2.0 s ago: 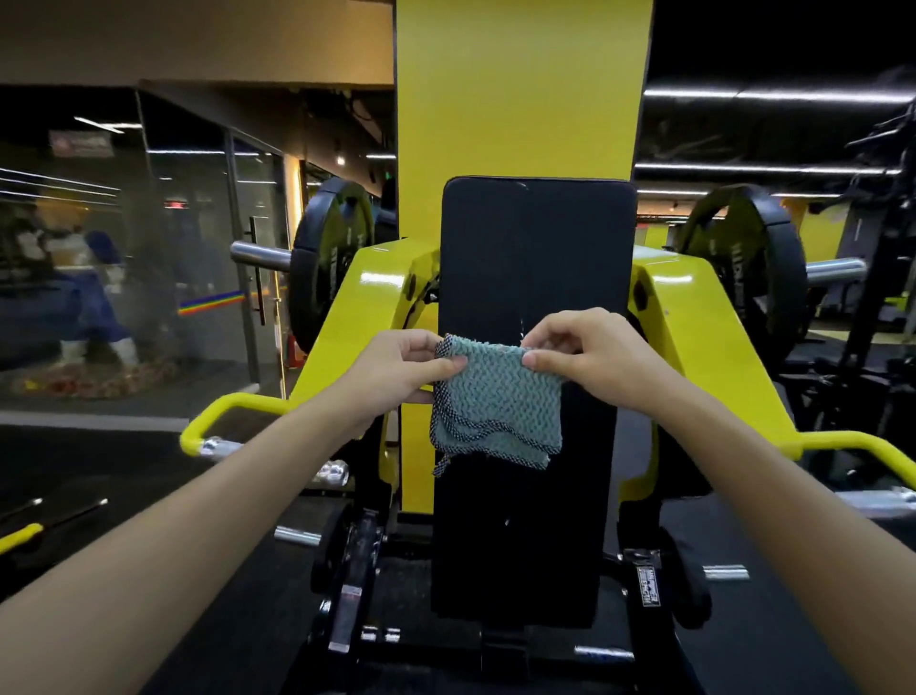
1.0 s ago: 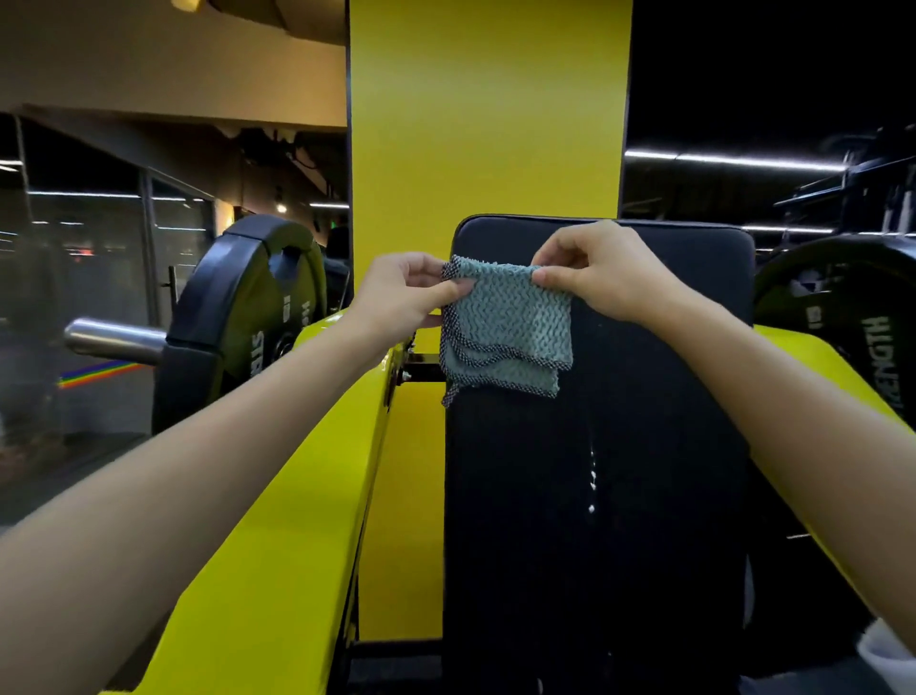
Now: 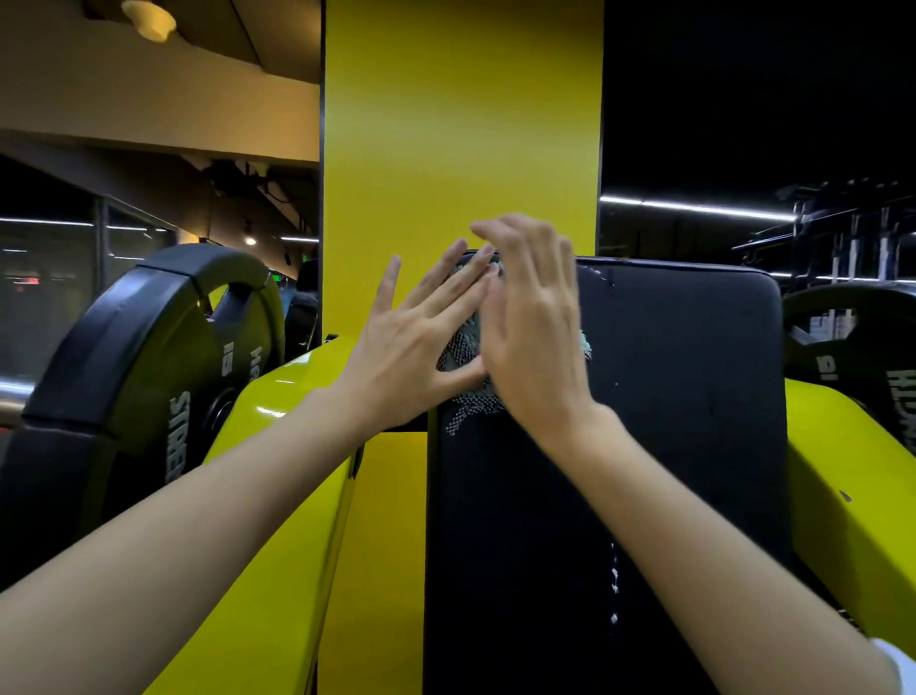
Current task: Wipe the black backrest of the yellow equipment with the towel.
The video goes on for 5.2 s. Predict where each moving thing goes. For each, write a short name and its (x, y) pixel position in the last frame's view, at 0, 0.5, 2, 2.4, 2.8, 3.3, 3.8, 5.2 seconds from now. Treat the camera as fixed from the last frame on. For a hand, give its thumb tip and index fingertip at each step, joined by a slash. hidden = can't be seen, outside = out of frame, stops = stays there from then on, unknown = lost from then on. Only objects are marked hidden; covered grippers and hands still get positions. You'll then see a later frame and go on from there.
teal mesh towel: (494, 338) (516, 331) (543, 311) (640, 296) (541, 308) (677, 292) (589, 295) (623, 317)
left hand: (491, 352)/(490, 265) (492, 382)/(473, 251) (490, 409)/(484, 242) (492, 376)/(486, 243) (493, 356)/(484, 241) (497, 356)/(485, 242) (492, 346)/(489, 246) (541, 341)/(570, 265)
right hand: (501, 286)/(481, 228) (467, 319)/(480, 254) (493, 318)/(502, 254) (609, 298)/(623, 244) (493, 309)/(504, 250) (656, 305)/(672, 252) (566, 314)/(570, 258) (598, 335)/(601, 288)

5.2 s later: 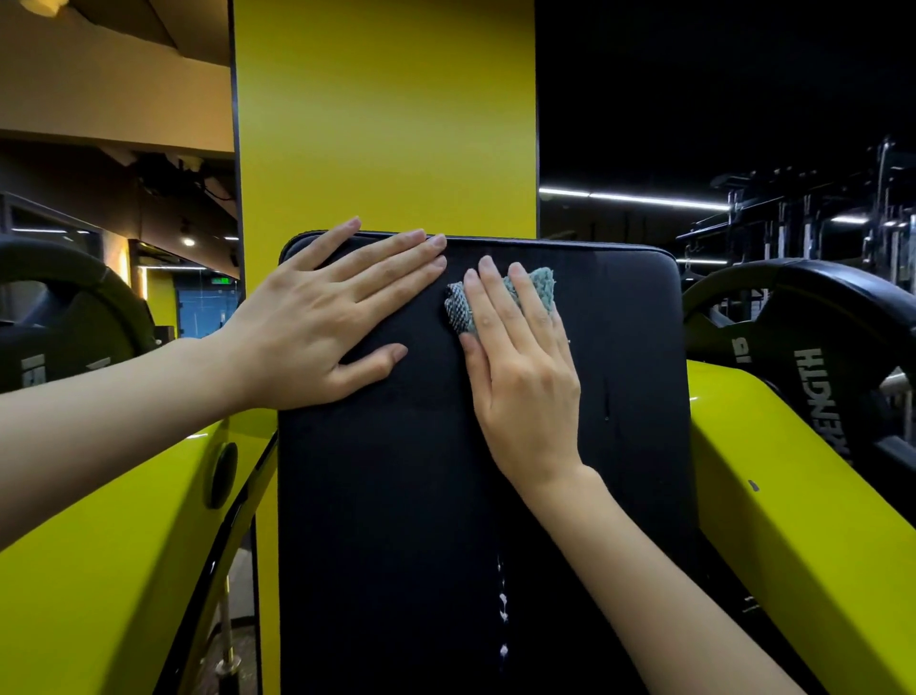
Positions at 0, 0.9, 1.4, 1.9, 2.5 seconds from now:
teal mesh towel: (501, 304) (555, 287) (565, 295) (621, 265) (655, 261)
right hand: (473, 325)/(477, 271) (500, 282)/(504, 232) (527, 301)/(543, 248) (590, 261)/(604, 217) (636, 262)/(652, 220)

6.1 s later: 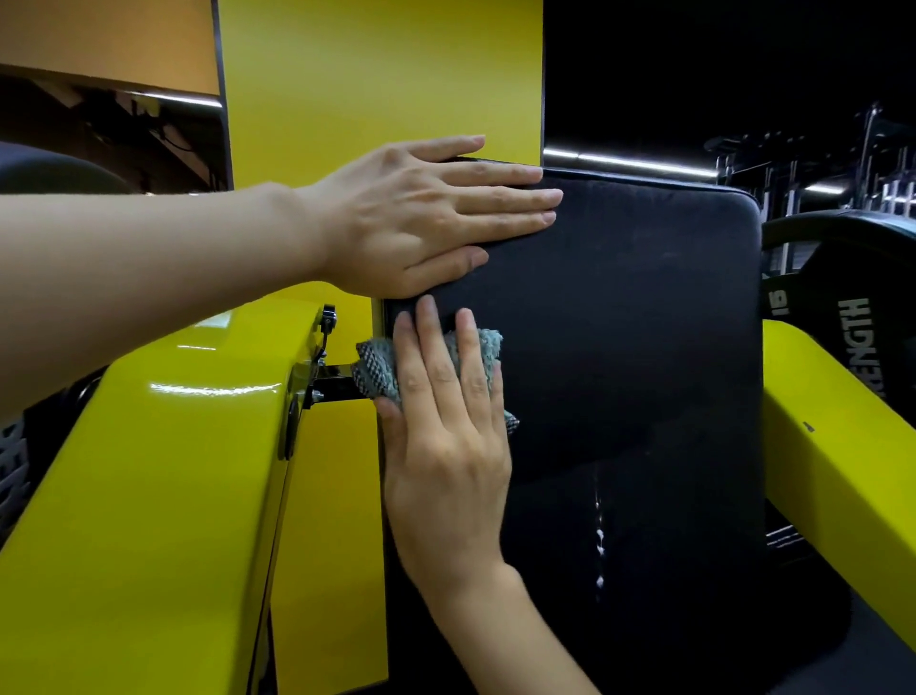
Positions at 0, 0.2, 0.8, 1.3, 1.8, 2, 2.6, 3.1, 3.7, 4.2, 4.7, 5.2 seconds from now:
teal mesh towel: hidden (484, 361) (496, 398) (624, 381) (546, 413) (601, 398) (720, 362) (622, 352) (710, 399) (733, 408) (737, 483) (726, 348)

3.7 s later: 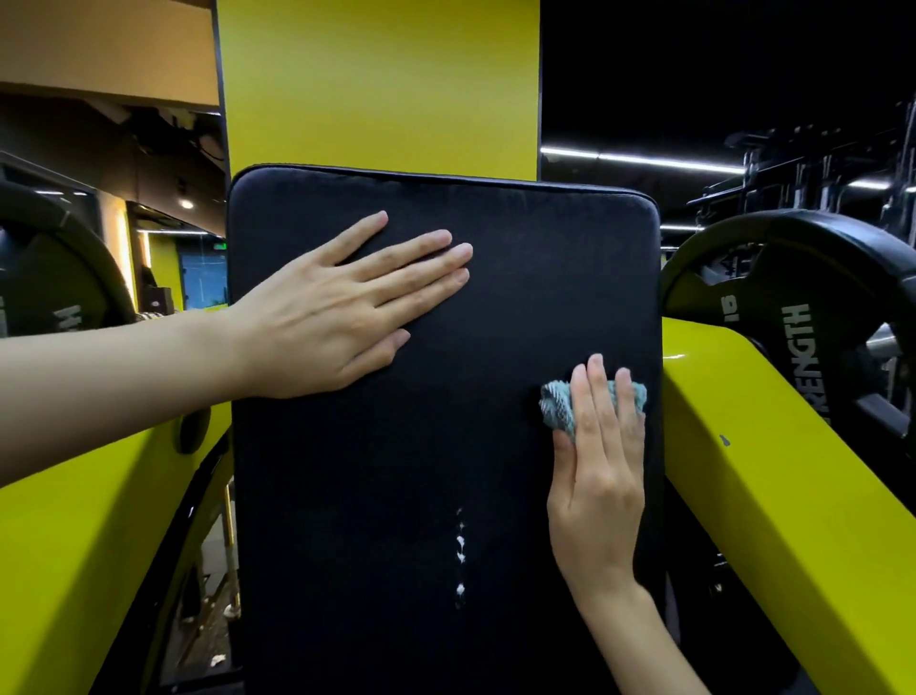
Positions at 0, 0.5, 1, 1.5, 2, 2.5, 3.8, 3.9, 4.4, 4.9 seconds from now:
teal mesh towel: (594, 407) (618, 417) (621, 495) (616, 355) (561, 499) (571, 417) (417, 486) (503, 479) (355, 502) (533, 490)
left hand: (408, 323)/(456, 257) (502, 372)/(556, 311) (502, 369)/(557, 309) (504, 369)/(557, 307) (506, 371)/(558, 309) (502, 371)/(555, 310) (393, 389)/(460, 348) stops
right hand: (564, 423)/(585, 369) (593, 427)/(606, 376) (592, 508)/(609, 455) (596, 368)/(613, 318) (539, 510)/(550, 455) (546, 431)/(566, 376) (394, 503)/(413, 439) (483, 488)/(503, 431) (317, 515)/(349, 450) (510, 502)/(538, 450)

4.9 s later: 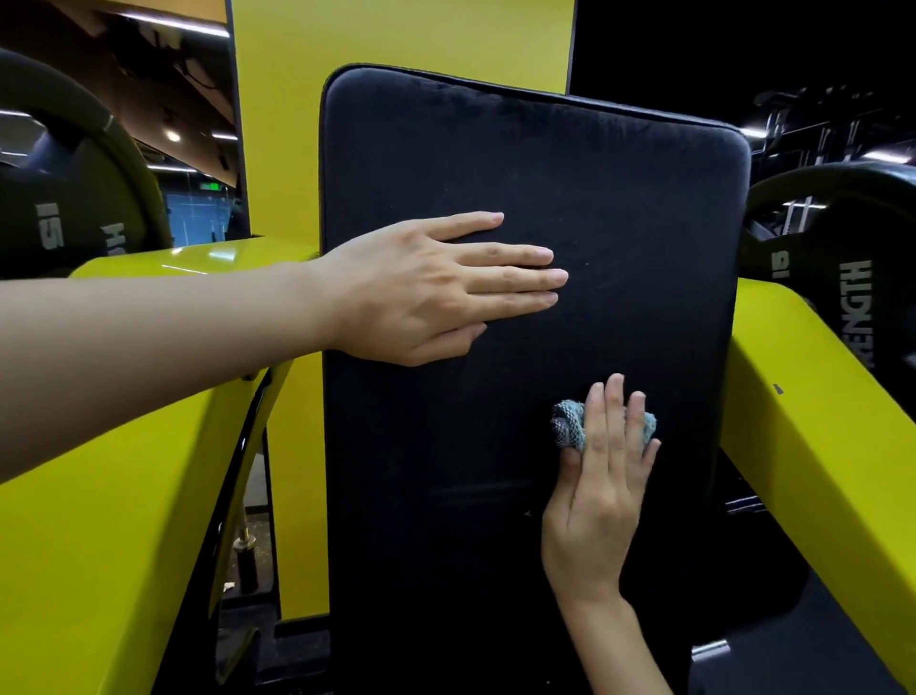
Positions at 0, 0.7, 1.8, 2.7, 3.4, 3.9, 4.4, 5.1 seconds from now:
teal mesh towel: (604, 426) (399, 449) (614, 455) (651, 425) (662, 493) (693, 428) (676, 565) (680, 511)
left hand: (488, 315)/(554, 282) (488, 310)/(554, 283) (491, 312)/(552, 281) (513, 337)/(571, 289) (531, 361)/(590, 307) (552, 397)/(611, 339) (585, 442)/(643, 385) (589, 445)/(650, 386)
right hand: (582, 436)/(608, 388) (381, 461)/(375, 398) (595, 466)/(611, 415) (637, 437)/(645, 385) (638, 502)/(654, 455) (673, 432)/(689, 388) (646, 570)/(665, 520) (653, 519)/(667, 474)

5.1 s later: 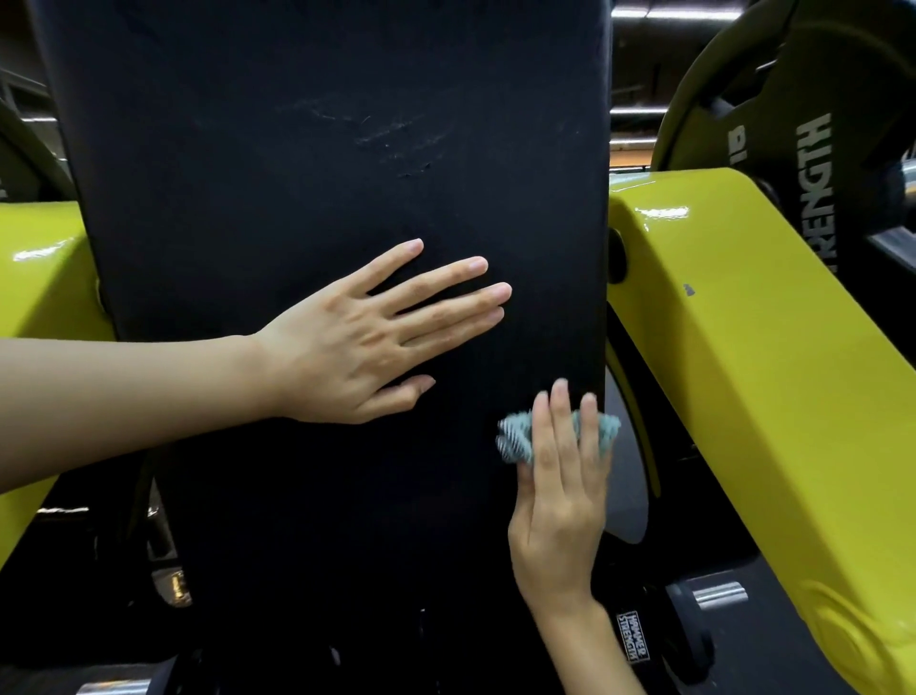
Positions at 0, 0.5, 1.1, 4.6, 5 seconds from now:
teal mesh towel: (558, 436) (546, 411) (484, 521) hidden hidden
right hand: (528, 445)/(547, 396) (514, 416)/(548, 361) (454, 521)/(472, 466) unknown

